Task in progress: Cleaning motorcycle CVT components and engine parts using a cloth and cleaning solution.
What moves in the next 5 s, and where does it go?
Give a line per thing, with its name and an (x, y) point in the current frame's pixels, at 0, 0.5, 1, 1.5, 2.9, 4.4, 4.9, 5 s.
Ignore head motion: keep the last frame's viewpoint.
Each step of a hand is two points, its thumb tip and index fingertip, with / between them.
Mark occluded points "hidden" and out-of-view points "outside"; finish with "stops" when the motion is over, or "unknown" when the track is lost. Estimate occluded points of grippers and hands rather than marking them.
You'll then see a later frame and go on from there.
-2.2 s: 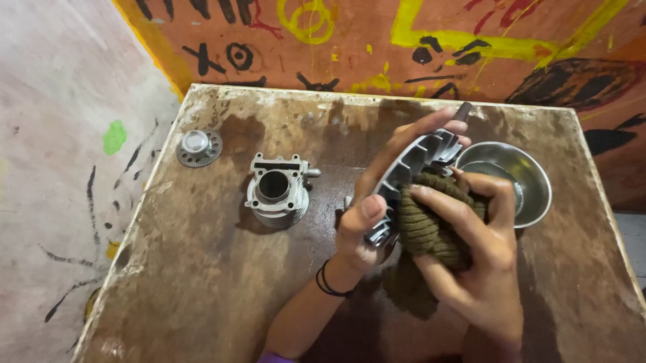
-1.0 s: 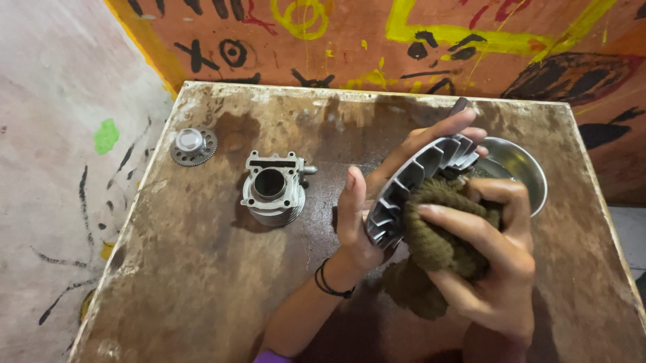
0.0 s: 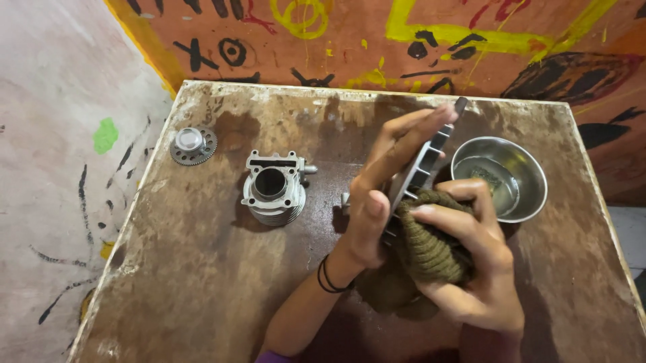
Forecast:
silver finned CVT pulley face: (422, 176) (398, 167) (400, 158) (347, 163) (380, 168) (386, 174) (382, 175) (380, 175)
olive green knitted cloth: (432, 242) (418, 236) (498, 217) (386, 262) (419, 255) (416, 260) stops
left hand: (369, 198)/(439, 122) (330, 142)/(412, 114) (331, 125)/(409, 99) (289, 174)/(333, 99) (330, 176)/(381, 106) (340, 194)/(382, 136) (336, 197)/(367, 145) (339, 195)/(365, 147)
right hand: (418, 278)/(420, 214) (404, 262)/(409, 192) (487, 239)/(496, 171) (381, 272)/(370, 219) (400, 270)/(416, 224) (398, 281)/(414, 226) (395, 283)/(411, 231) (396, 282)/(412, 233)

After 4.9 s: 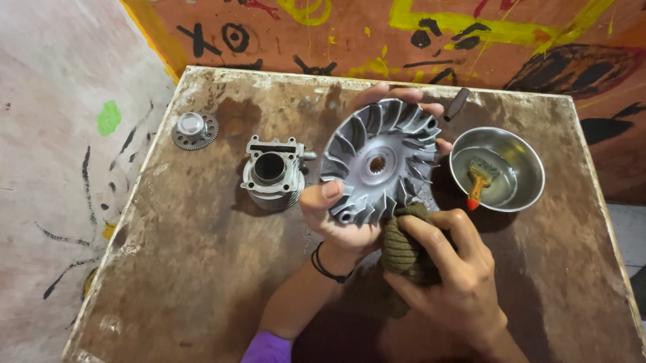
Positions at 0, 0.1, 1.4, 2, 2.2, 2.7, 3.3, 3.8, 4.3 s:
silver finned CVT pulley face: (380, 162) (377, 162) (384, 165) (410, 165) (412, 168) (406, 169) (446, 179) (413, 168) (426, 174)
olive green knitted cloth: (408, 248) (410, 249) (409, 253) (426, 243) (419, 242) (424, 244) (441, 252) (421, 251) (440, 252)
left hand: (333, 183)/(365, 132) (336, 181)/(363, 134) (366, 176)/(393, 148) (371, 183)/(414, 160) (377, 185)/(422, 151) (367, 182)/(415, 140) (416, 190)/(477, 146) (383, 174)/(429, 115) (370, 155)/(445, 128)
right hand: (390, 271)/(407, 219) (391, 270)/(408, 220) (390, 278)/(404, 225) (412, 270)/(420, 201) (403, 271)/(413, 200) (403, 264)/(418, 210) (425, 269)/(434, 223) (403, 264)/(408, 222) (418, 259)/(442, 212)

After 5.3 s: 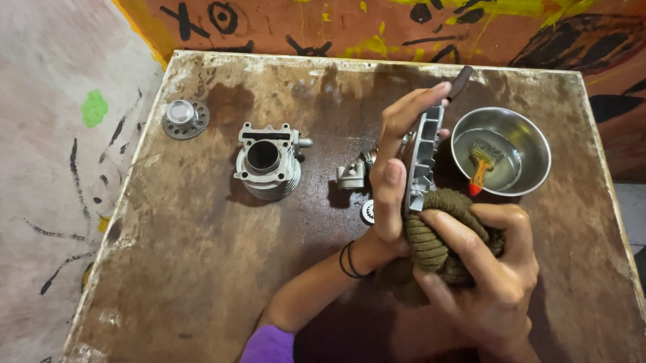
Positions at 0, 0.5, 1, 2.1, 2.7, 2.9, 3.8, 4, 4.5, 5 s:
silver finned CVT pulley face: (424, 158) (425, 161) (442, 171) (446, 167) (434, 169) (406, 153) (465, 171) (453, 169) (457, 180) (456, 158)
olive green knitted cloth: (444, 240) (448, 245) (442, 245) (450, 239) (448, 241) (454, 227) (489, 255) (485, 252) (486, 261) (491, 236)
left hand: (390, 166)/(435, 104) (363, 146)/(439, 113) (392, 173)/(466, 131) (400, 176)/(473, 134) (386, 169)/(457, 122) (339, 134)/(423, 92) (417, 132)/(462, 107) (405, 127)/(454, 103) (414, 135)/(463, 125) (442, 140)/(443, 122)
right hand: (421, 261)/(436, 213) (429, 249)/(452, 203) (424, 260)/(435, 205) (436, 268)/(445, 199) (434, 276)/(433, 204) (443, 265)/(449, 192) (554, 175)/(531, 171) (537, 161)/(508, 143) (545, 181)/(520, 176) (588, 150)/(520, 116)

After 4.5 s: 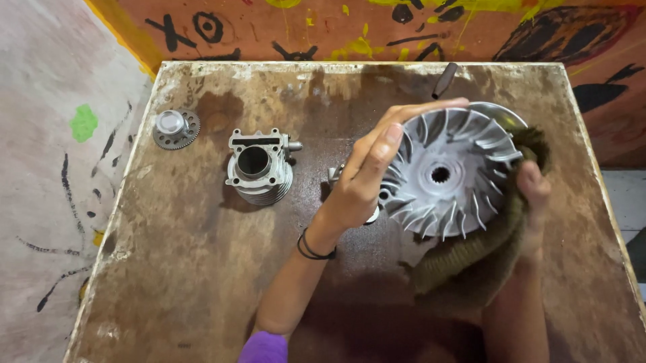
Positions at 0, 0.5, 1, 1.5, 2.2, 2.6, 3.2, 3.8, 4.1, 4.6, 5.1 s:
silver finned CVT pulley face: (444, 172) (439, 150) (472, 186) (419, 143) (444, 154) (448, 150) (501, 153) (514, 146) (508, 139) (435, 132) (435, 140)
olive green knitted cloth: (478, 252) (480, 226) (455, 252) (440, 220) (492, 159) (497, 161) (529, 164) (544, 158) (532, 166) (481, 179) (485, 163)
left hand: (394, 129)/(442, 117) (424, 133)/(424, 115) (469, 165)/(460, 143) (395, 123)/(383, 110) (436, 138)/(417, 125) (416, 136)/(429, 110) (409, 168)/(431, 138) (437, 199)/(450, 127) (456, 186)/(447, 139) (384, 109)/(393, 122) (410, 120)/(398, 132)
right hand: (531, 169)/(507, 165) (568, 135)/(502, 106) (511, 164)/(494, 143) (499, 148)/(470, 130) (534, 154)/(485, 128) (504, 141)/(486, 138) (556, 152)/(598, 141) (571, 145)/(618, 136) (564, 157)/(622, 152) (482, 168)/(474, 150) (466, 156)/(467, 150)

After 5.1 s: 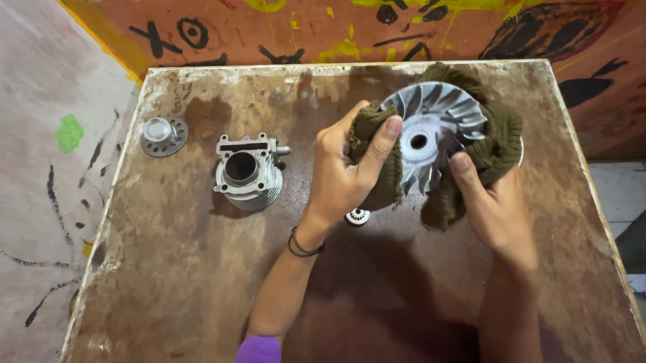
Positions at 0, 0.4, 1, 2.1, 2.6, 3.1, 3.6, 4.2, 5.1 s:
silver finned CVT pulley face: (424, 139) (438, 154) (443, 150) (441, 161) (435, 169) (427, 167) (428, 169) (428, 166) (428, 220)
olive green knitted cloth: (474, 161) (478, 189) (476, 196) (475, 206) (464, 208) (467, 194) (470, 189) (472, 184) (479, 176)
left hand: (396, 121)/(385, 133) (405, 141)/(411, 139) (408, 141)/(422, 142) (405, 141)/(397, 171) (386, 140)/(392, 156) (381, 131)/(387, 155) (385, 131)/(392, 129) (386, 130)/(381, 131) (334, 176)/(384, 180)
right hand: (456, 155)/(458, 148) (482, 162)/(478, 136) (485, 163)/(481, 131) (486, 179)/(480, 141) (471, 199)/(482, 152) (463, 196)/(467, 155) (461, 197)/(465, 154) (466, 192)/(464, 159) (494, 196)/(470, 169)

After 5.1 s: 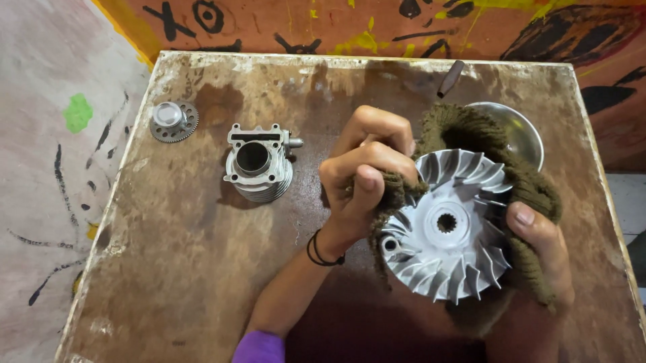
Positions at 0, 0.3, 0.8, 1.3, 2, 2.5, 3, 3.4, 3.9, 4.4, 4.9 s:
silver finned CVT pulley face: (446, 223) (437, 223) (430, 221) (445, 224) (519, 127) (532, 132) (525, 137) (493, 147) (491, 157) (493, 157) (496, 163)
olive green knitted cloth: (510, 182) (497, 175) (493, 176) (509, 175) (512, 202) (526, 220) (524, 223) (515, 213) (526, 217) (555, 174) (559, 178)
left hand: (366, 174)/(411, 180) (350, 161)/(406, 186) (345, 148)/(402, 180) (351, 136)/(383, 149) (460, 158)/(456, 140) (460, 185)/(466, 161) (441, 167)/(453, 151) (414, 134)/(450, 110) (425, 148)/(428, 159) (423, 152)/(431, 113) (425, 164)/(425, 147)
right hand: (519, 202)/(492, 173) (505, 198)/(473, 158) (506, 200)/(468, 164) (510, 210)/(477, 193) (567, 167)/(571, 137) (597, 164)/(594, 127) (587, 171)/(583, 153) (541, 170)/(559, 134) (561, 176)/(568, 145) (545, 179)/(559, 149) (559, 185)/(594, 142)

